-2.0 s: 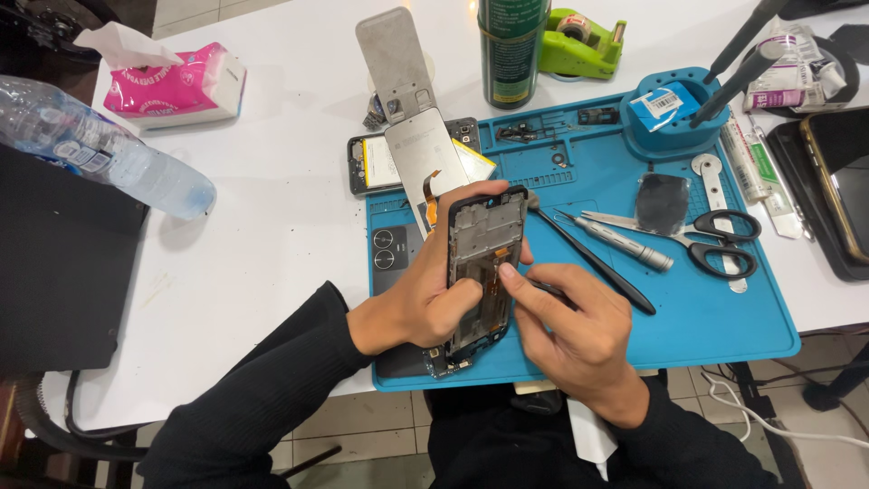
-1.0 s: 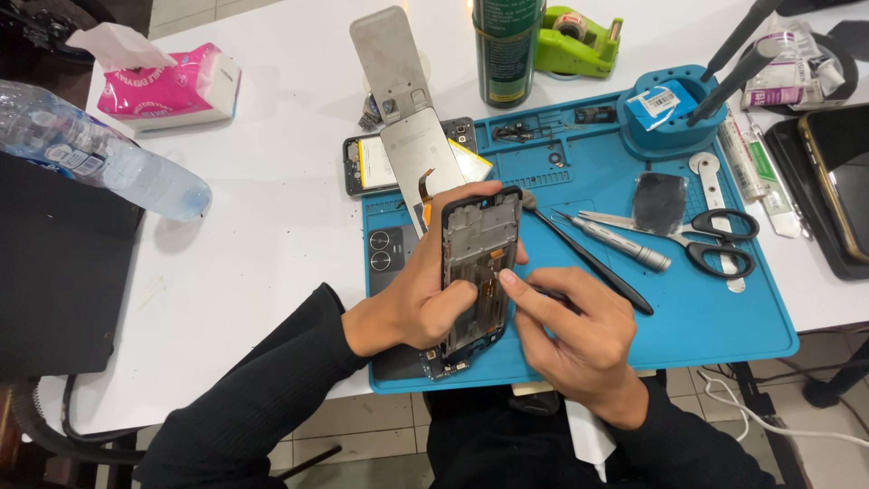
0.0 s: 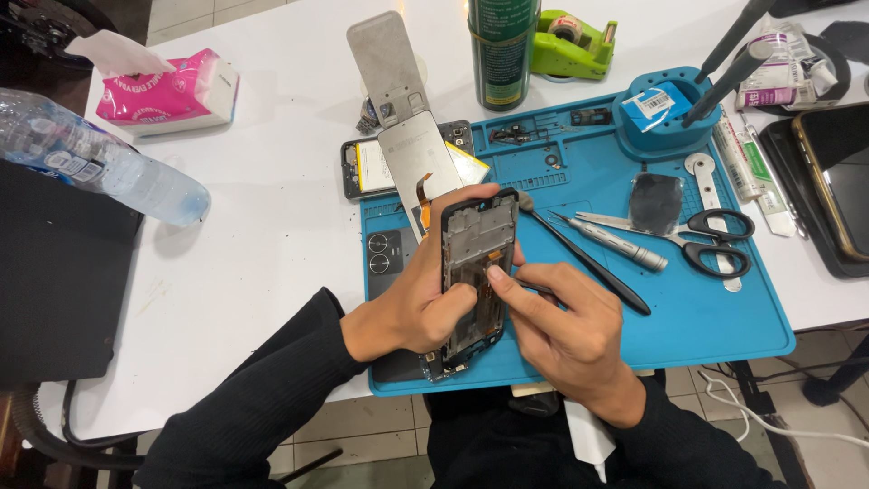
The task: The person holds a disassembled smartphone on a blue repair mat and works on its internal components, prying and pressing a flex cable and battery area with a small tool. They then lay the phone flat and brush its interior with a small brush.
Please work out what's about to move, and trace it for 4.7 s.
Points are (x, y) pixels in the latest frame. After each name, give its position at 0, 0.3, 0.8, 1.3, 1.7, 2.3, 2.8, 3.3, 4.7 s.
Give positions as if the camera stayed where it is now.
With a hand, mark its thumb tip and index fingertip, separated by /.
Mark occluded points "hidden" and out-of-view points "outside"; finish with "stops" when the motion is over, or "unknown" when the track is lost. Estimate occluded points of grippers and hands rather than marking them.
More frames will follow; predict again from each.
right hand: (510, 294)/(491, 268) (514, 297)/(496, 272) (515, 297)/(499, 272) (523, 298)/(506, 276) (509, 301)/(493, 275) (525, 293)/(513, 269) (510, 293)/(494, 267) stops

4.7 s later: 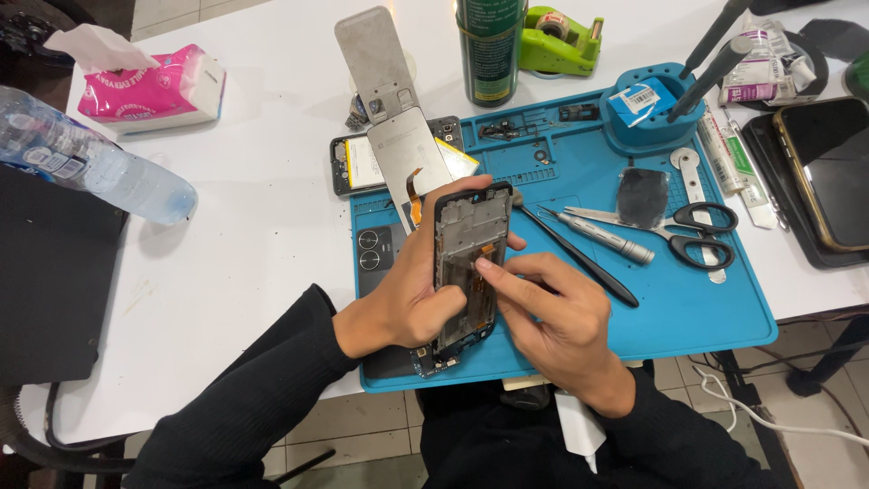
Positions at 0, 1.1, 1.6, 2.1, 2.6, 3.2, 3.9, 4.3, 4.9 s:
disassembled smartphone frame with orange flex cable: (470, 269) (465, 271) (473, 265) (473, 258) (474, 257) (476, 255) (486, 246) (488, 244) (493, 244)
left hand: (451, 286)/(486, 181) (438, 298)/(483, 180) (460, 280)/(497, 173) (443, 274)/(489, 177) (437, 280)/(495, 219) (462, 266)/(495, 222) (460, 255)/(461, 162) (461, 248)/(466, 164) (462, 252)/(473, 167)
right hand: (496, 288)/(482, 260) (496, 290)/(482, 265) (494, 284)/(478, 257) (500, 279)/(489, 251) (501, 277)/(487, 247) (498, 269)/(489, 241) (508, 263)/(500, 232) stops

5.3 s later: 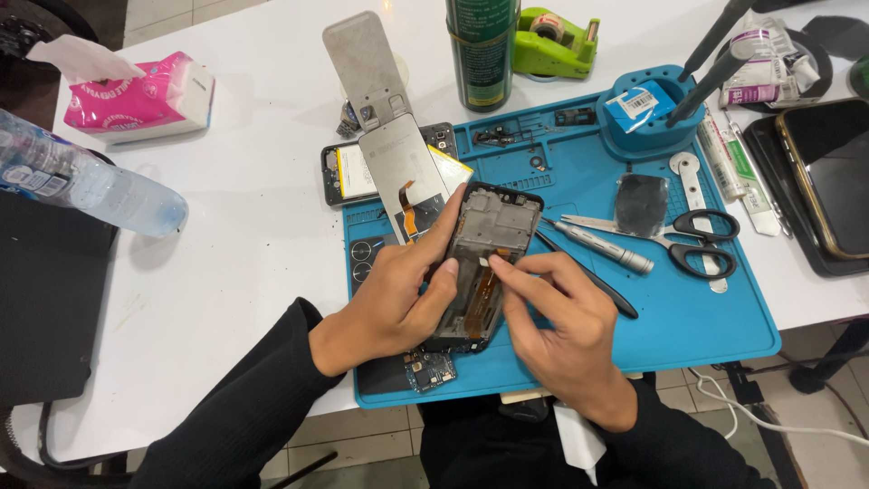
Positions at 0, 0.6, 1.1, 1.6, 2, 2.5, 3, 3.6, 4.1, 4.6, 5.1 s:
disassembled smartphone frame with orange flex cable: (483, 266) (487, 262) (491, 266) (483, 268) (474, 265) (466, 242) (464, 251) (489, 297) (485, 297) stops
thin metal pry tool: hidden hidden hidden hidden hidden (588, 291) (562, 301) (547, 298) (573, 326) (525, 339) (532, 342)
left hand: (450, 271)/(460, 185) (465, 273)/(465, 186) (462, 272)/(470, 190) (458, 265)/(469, 185) (452, 246)/(466, 209) (435, 248)/(448, 200) (458, 283)/(475, 233) (463, 315)/(453, 268) (458, 331)/(468, 258) (433, 316)/(459, 267) (444, 321)/(457, 264)
right hand: (507, 285)/(495, 257) (504, 285)/(492, 251) (509, 285)/(495, 256) (508, 284)/(496, 251) (513, 276)/(510, 246) (590, 288)/(578, 274) (533, 273)/(538, 245) (539, 266)/(536, 249) (503, 325)/(497, 310) (476, 338)/(472, 326) (475, 337)/(471, 325)

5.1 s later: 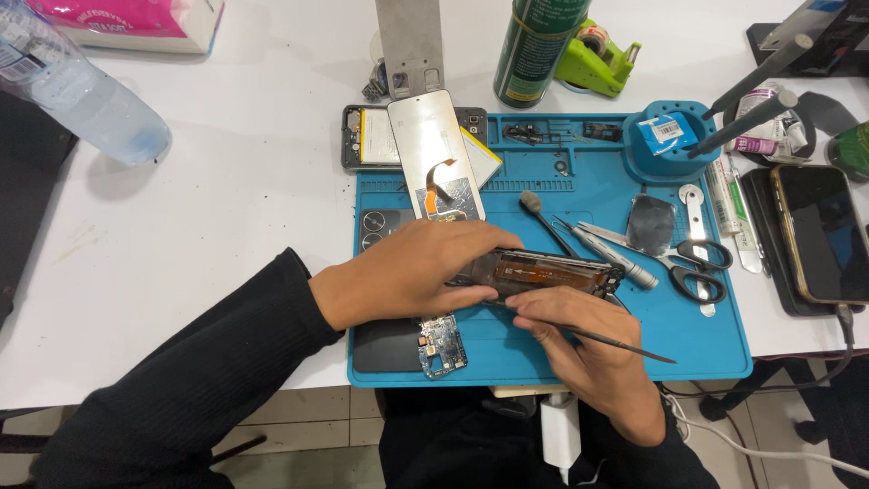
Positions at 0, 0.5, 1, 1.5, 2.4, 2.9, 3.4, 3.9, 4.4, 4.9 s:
thin metal pry tool: (581, 333) (570, 323) (587, 318) (572, 327) (570, 313) (579, 310) stops
left hand: (488, 301)/(513, 244) (490, 300)/(518, 242) (493, 300)/(521, 241) (495, 302)/(519, 244) (503, 301)/(525, 241) (509, 301)/(531, 242) stops

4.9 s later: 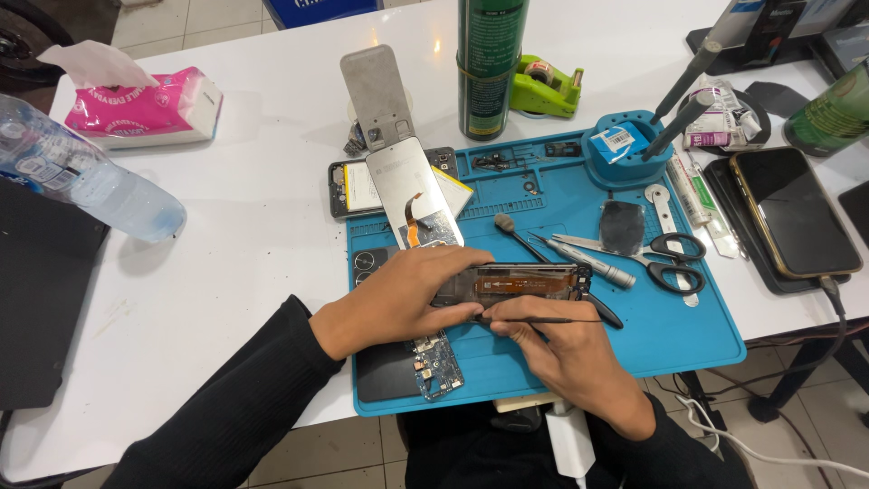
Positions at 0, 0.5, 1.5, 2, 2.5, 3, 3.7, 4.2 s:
thin metal pry tool: (540, 319) (543, 316) (562, 314) (548, 331) (541, 322) (556, 320) (548, 323) (537, 329)

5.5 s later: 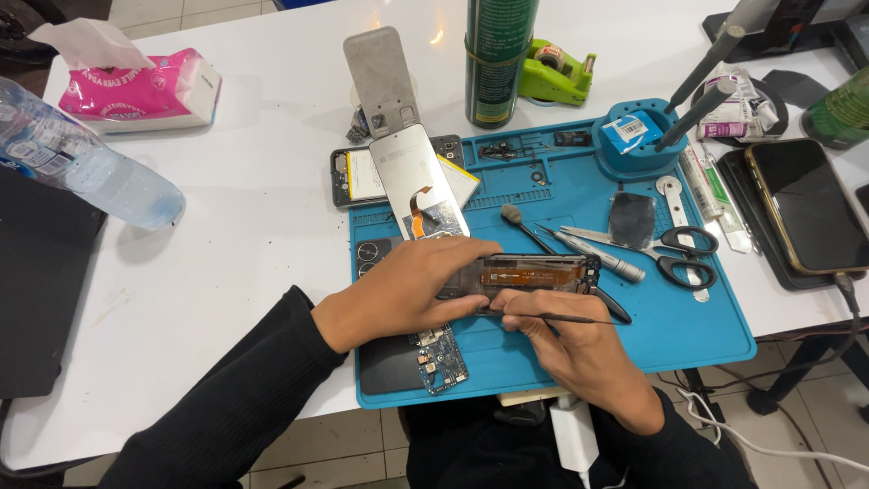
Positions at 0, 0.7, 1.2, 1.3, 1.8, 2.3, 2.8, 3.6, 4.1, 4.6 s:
disassembled smartphone frame with orange flex cable: (513, 283) (514, 283) (512, 281) (510, 281) (510, 281) (518, 284) (521, 283) (530, 283) (533, 270) (528, 279)
thin metal pry tool: (554, 318) (550, 326) (552, 329) (554, 329) (559, 336) (641, 327) (645, 317) (657, 318) (663, 298) (672, 310)
left hand: (483, 307)/(498, 249) (482, 307)/(497, 250) (483, 307)/(501, 245) (480, 307)/(497, 242) (473, 330)/(483, 302) (483, 328)/(482, 315) (485, 327)/(496, 314) (483, 331)/(526, 323) (493, 314)/(533, 284) (492, 324)/(554, 260)
right hand: (510, 319)/(503, 307) (505, 326)/(503, 318) (507, 332)/(507, 319) (506, 332)/(507, 320) (510, 335)/(513, 323) (559, 313)/(561, 303) (579, 309)/(572, 296) (582, 305)/(586, 288) (600, 283)/(588, 267) (604, 285)/(597, 266)

